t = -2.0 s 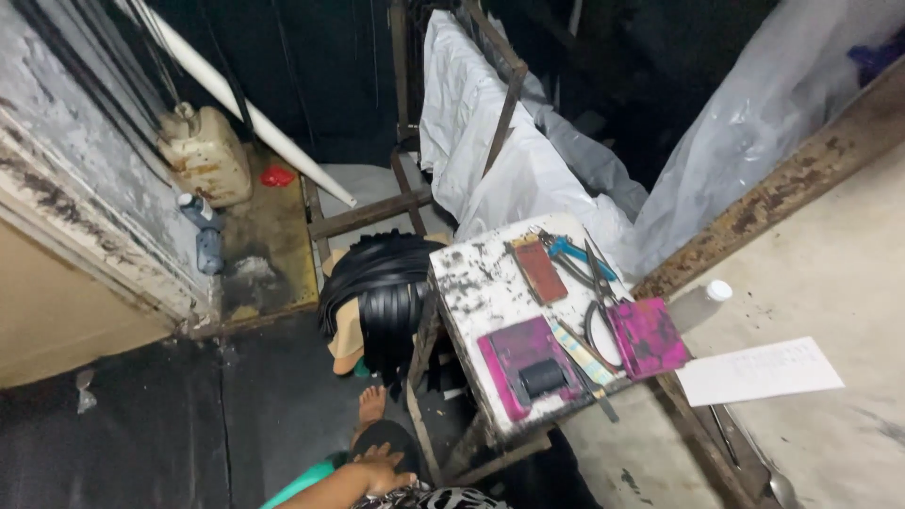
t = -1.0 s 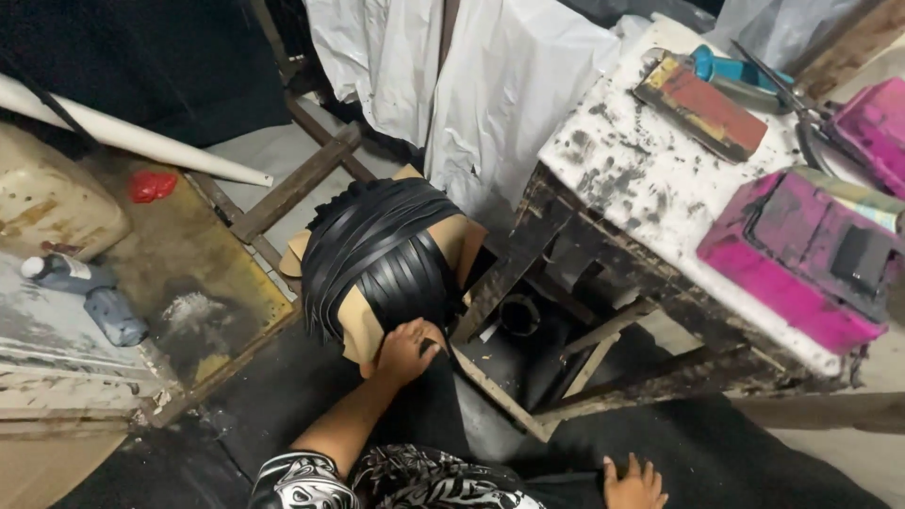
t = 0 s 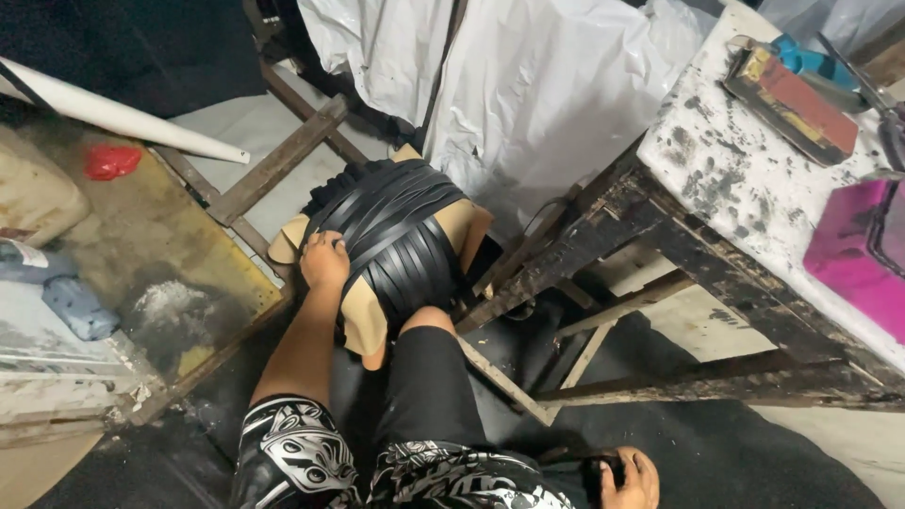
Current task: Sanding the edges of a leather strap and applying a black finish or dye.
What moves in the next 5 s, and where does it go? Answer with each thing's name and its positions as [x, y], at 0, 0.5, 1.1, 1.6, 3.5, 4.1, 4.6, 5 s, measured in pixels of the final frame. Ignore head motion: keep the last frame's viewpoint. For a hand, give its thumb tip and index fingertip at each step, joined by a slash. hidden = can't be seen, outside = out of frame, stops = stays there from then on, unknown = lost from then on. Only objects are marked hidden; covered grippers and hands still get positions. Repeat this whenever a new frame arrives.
black leather strap: hidden hidden [443, 262] [493, 249] [735, 285] [713, 238] [756, 114] [769, 123]
left hand: [341, 242]/[341, 238] [362, 221]/[361, 215] [442, 206]/[450, 188] [468, 126]/[479, 117] outside [640, 323]/[656, 289] [611, 259]/[640, 252] [657, 255]/[679, 236]
right hand: [604, 461]/[624, 454] [587, 450]/[592, 440] [430, 350]/[461, 289] [506, 355]/[508, 354] outside [784, 167]/[819, 100] outside outside

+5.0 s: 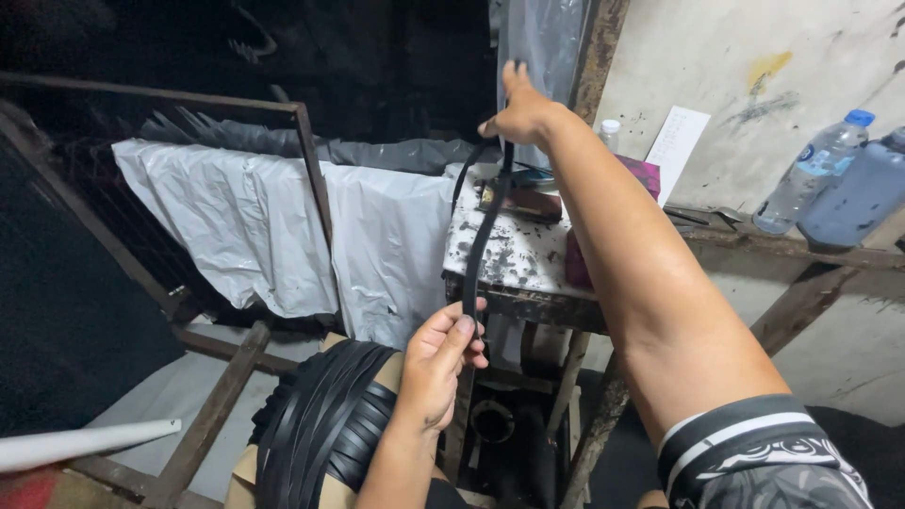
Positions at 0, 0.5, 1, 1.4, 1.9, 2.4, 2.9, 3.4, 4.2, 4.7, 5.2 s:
black leather strap: [488, 223] [484, 242] [465, 247] [510, 247] [527, 284] [529, 345] [547, 354] [551, 355] [518, 266] [509, 289] [503, 304]
reddish-brown sanding block: [526, 204] [526, 204] [526, 204] [526, 204] [526, 204] [526, 204] [526, 204] [526, 204] [526, 204] [506, 200] [618, 153]
left hand: [468, 320]/[481, 302] [484, 337]/[492, 320] [478, 333]/[482, 313] [513, 361]/[498, 315] [536, 411]/[534, 380] [500, 399]/[516, 379] [509, 411]/[517, 380] [525, 407]/[532, 382] [519, 403]/[523, 378] [502, 422]/[503, 393] [483, 440]/[481, 406]
right hand: [483, 130]/[515, 62] [463, 139]/[467, 97] [450, 148]/[448, 113] [491, 136]/[515, 108] [484, 146]/[488, 139] [450, 159]/[456, 149] [491, 163]/[494, 158] [500, 168]/[499, 158] [436, 135]/[450, 136] [546, 227]/[539, 189] [647, 185]/[660, 159]

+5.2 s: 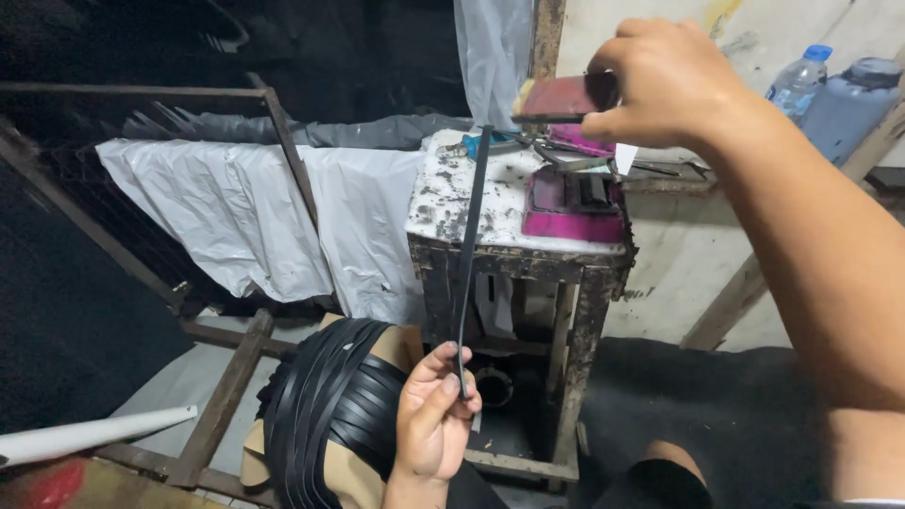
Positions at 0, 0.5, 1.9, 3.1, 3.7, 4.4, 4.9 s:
black leather strap: [468, 254] [485, 264] [497, 256] [503, 261] [497, 272] [496, 278] [489, 277]
reddish-brown sanding block: [566, 98] [563, 334] [506, 419] [522, 424] [530, 343] [517, 387] [508, 391]
left hand: [455, 378]/[454, 350] [479, 396]/[475, 348] [460, 424]/[480, 356] [491, 442]/[488, 377] [486, 406]/[483, 387] [479, 440]/[478, 379] [475, 440]/[477, 385]
right hand: [589, 124]/[603, 98] [621, 360]/[579, 356] [554, 435]/[536, 403] [575, 447]/[553, 415] [563, 378]/[559, 339] [563, 416]/[552, 384] [555, 412]/[542, 381]

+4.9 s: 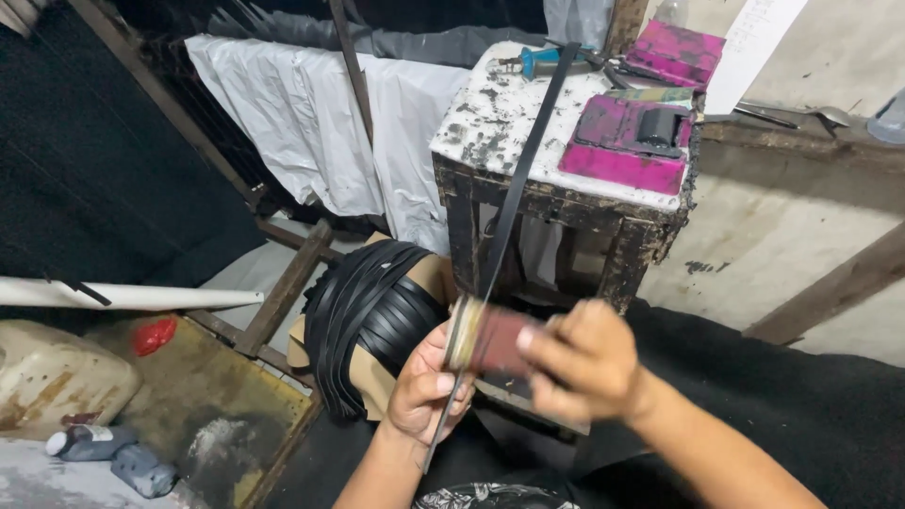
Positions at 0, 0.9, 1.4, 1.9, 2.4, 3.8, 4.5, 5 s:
black leather strap: [506, 219] [512, 217] [507, 221] [516, 208] [505, 223] [505, 230] [500, 227] [518, 199]
reddish-brown sanding block: [498, 341] [505, 327] [511, 312] [538, 276] [489, 399] [494, 371] [488, 387] [542, 261]
left hand: [455, 380]/[474, 328] [456, 372]/[478, 302] [446, 385]/[474, 313] [457, 362]/[480, 329] [455, 358]/[470, 301] [462, 345]/[473, 310] [455, 366]/[469, 316] [456, 355]/[472, 330]
right hand: [536, 373]/[526, 338] [538, 369]/[532, 332] [545, 347]/[539, 314] [555, 320]/[561, 276] [529, 431]/[510, 394] [535, 401]/[520, 366] [532, 410]/[513, 377] [564, 305]/[567, 264]

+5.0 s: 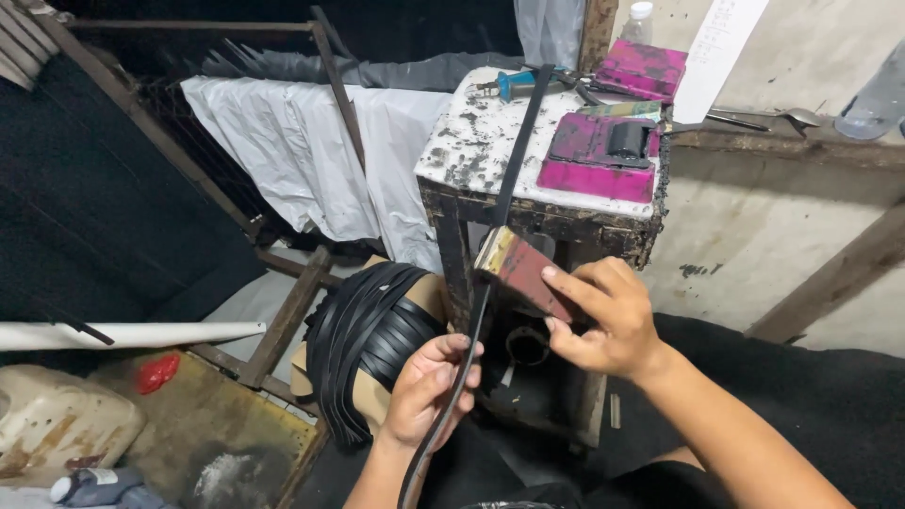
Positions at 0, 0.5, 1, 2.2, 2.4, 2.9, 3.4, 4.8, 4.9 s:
black leather strap: [502, 215] [489, 237] [490, 244] [495, 231] [487, 247] stops
reddish-brown sanding block: [526, 273] [502, 325] [501, 324] [519, 295] [482, 399] [497, 346] [487, 355] [508, 313] [480, 395]
left hand: [451, 369]/[466, 344] [452, 379]/[472, 317] [447, 396]/[468, 336] [448, 397]/[466, 331] [449, 404]/[461, 340] [451, 391]/[471, 335] [441, 400]/[464, 342] [439, 411]/[463, 339] [437, 408]/[454, 345]
right hand: [550, 314]/[550, 274] [542, 359]/[528, 326] [544, 355]/[527, 319] [552, 338]/[544, 295] [529, 431]/[508, 387] [539, 376]/[522, 343] [527, 389]/[512, 352] [541, 355]/[534, 318] [518, 416]/[502, 390]

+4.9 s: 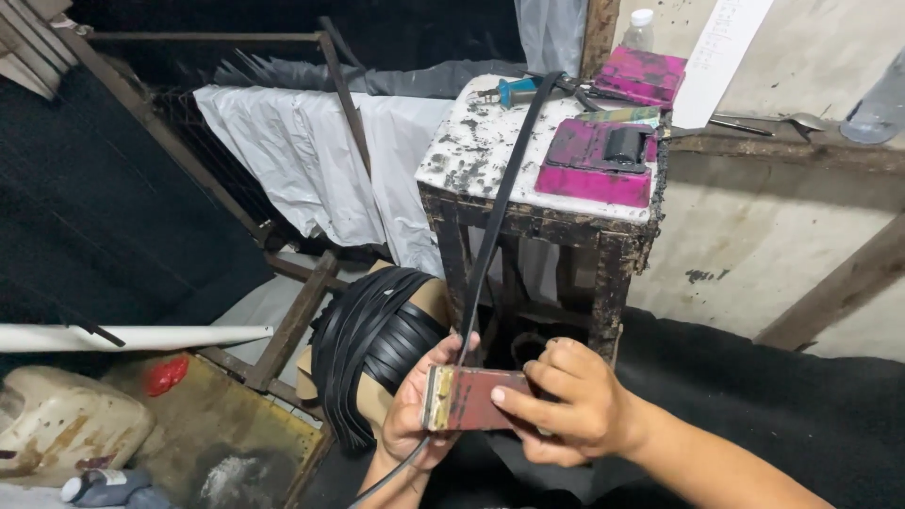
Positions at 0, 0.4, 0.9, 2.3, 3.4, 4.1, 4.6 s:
black leather strap: [485, 254] [483, 253] [492, 243] [493, 240] [501, 239] [496, 250] [495, 252]
reddish-brown sanding block: [478, 399] [475, 406] [510, 301] [515, 298] [515, 300] [499, 318] [472, 389]
left hand: [436, 412]/[454, 350] [454, 377]/[459, 339] [444, 403]/[465, 340] [445, 410]/[465, 347] [451, 401]/[469, 338] [448, 408]/[464, 346] [454, 380]/[460, 351]
right hand: [516, 421]/[500, 394] [518, 431]/[497, 396] [543, 338]/[533, 302] [549, 331]/[540, 296] [546, 334]/[537, 298] [540, 357]/[526, 318] [513, 423]/[494, 380]

